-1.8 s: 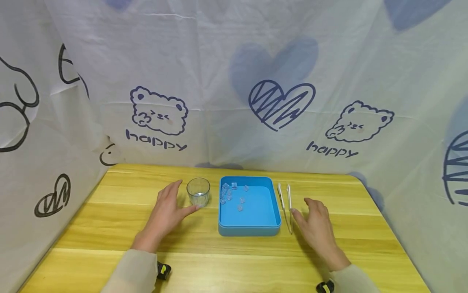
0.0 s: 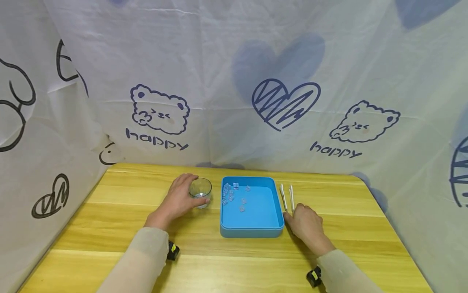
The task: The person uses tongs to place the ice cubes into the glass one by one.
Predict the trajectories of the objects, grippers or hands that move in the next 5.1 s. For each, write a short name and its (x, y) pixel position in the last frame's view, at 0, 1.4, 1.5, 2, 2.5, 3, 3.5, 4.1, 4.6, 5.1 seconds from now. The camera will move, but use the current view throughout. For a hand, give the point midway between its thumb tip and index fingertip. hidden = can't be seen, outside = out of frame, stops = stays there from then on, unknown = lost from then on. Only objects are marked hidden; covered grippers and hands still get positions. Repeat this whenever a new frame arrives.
clear drinking glass: (200, 193) (204, 214) (204, 216) (206, 220) stops
white and blue tongs: (289, 206) (289, 206) (289, 206) (290, 205) (291, 205) (300, 203) (309, 198) (289, 195) (268, 205) (262, 212)
left hand: (203, 185) (205, 208) (206, 210) (209, 215) stops
right hand: (287, 212) (288, 212) (288, 212) (287, 210) (290, 210) (301, 207) (308, 200) (290, 199) (273, 210) (267, 215)

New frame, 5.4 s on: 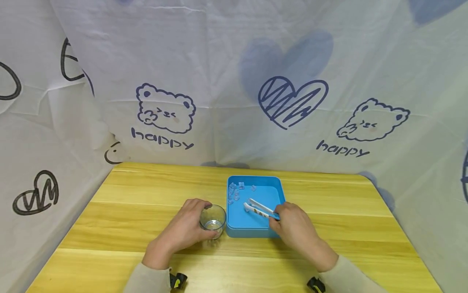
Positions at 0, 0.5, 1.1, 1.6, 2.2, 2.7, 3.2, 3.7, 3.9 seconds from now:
white and blue tongs: (267, 212) (266, 213) (267, 213) (267, 215) (267, 215) (267, 215) (268, 213) (267, 209) (257, 210)
clear ice cube: (247, 210) (247, 210) (247, 210) (247, 210) (249, 207) (248, 206) (250, 205) (246, 198) (236, 198)

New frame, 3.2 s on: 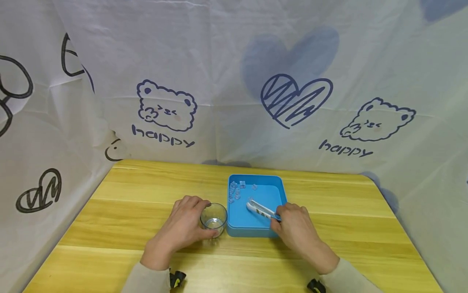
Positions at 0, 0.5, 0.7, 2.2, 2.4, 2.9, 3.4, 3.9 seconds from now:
white and blue tongs: (269, 213) (268, 209) (258, 210) (240, 223) (240, 223) (241, 221) (270, 197) (269, 203)
clear ice cube: (251, 204) (247, 198) (236, 198) (217, 215) (214, 223) stops
right hand: (272, 218) (271, 213) (265, 215) (247, 226) (247, 227) (249, 225) (272, 202) (272, 208)

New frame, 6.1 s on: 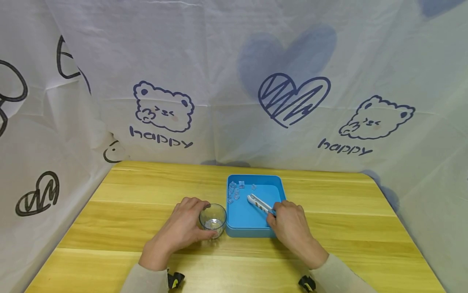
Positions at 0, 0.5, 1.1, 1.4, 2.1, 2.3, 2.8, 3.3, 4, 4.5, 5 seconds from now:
white and blue tongs: (267, 208) (268, 210) (266, 208) (267, 208) (262, 206) (263, 206) (263, 207) (263, 206) (237, 221) stops
clear ice cube: (251, 198) (251, 199) (250, 198) (250, 198) (247, 197) (247, 197) (247, 199) (246, 196) (215, 209) (212, 222) hidden
right hand: (269, 213) (270, 214) (269, 213) (269, 213) (265, 210) (265, 211) (265, 211) (266, 211) (245, 225) stops

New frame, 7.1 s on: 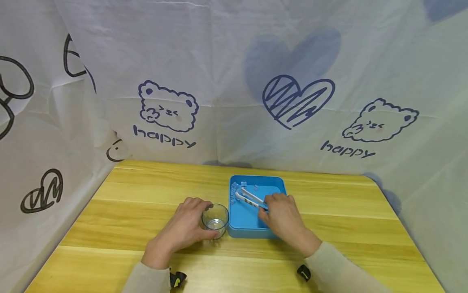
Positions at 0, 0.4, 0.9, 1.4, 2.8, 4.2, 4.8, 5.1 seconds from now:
white and blue tongs: (257, 202) (256, 203) (256, 205) (260, 205) (262, 205) (238, 222) stops
clear ice cube: (239, 194) (239, 194) (239, 196) (243, 196) (244, 196) (216, 211) stops
right hand: (261, 206) (260, 208) (262, 208) (265, 209) (266, 209) (247, 227) stops

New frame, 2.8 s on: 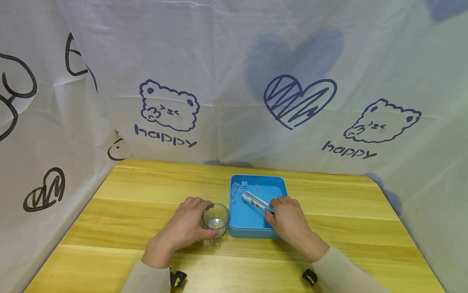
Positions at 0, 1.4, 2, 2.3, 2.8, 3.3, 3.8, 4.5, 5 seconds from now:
white and blue tongs: (263, 205) (239, 222) (239, 222) (239, 222) (239, 222) (244, 215) (258, 205) (253, 207) (263, 210)
clear ice cube: (245, 195) (216, 211) (216, 211) (216, 211) (216, 222) hidden hidden hidden hidden
clear ice cube: hidden (234, 201) (234, 201) (234, 201) (234, 201) (234, 201) (234, 201) (236, 199) (246, 202)
right hand: (267, 209) (247, 227) (247, 227) (247, 227) (247, 227) (251, 219) (263, 210) (258, 212) (266, 214)

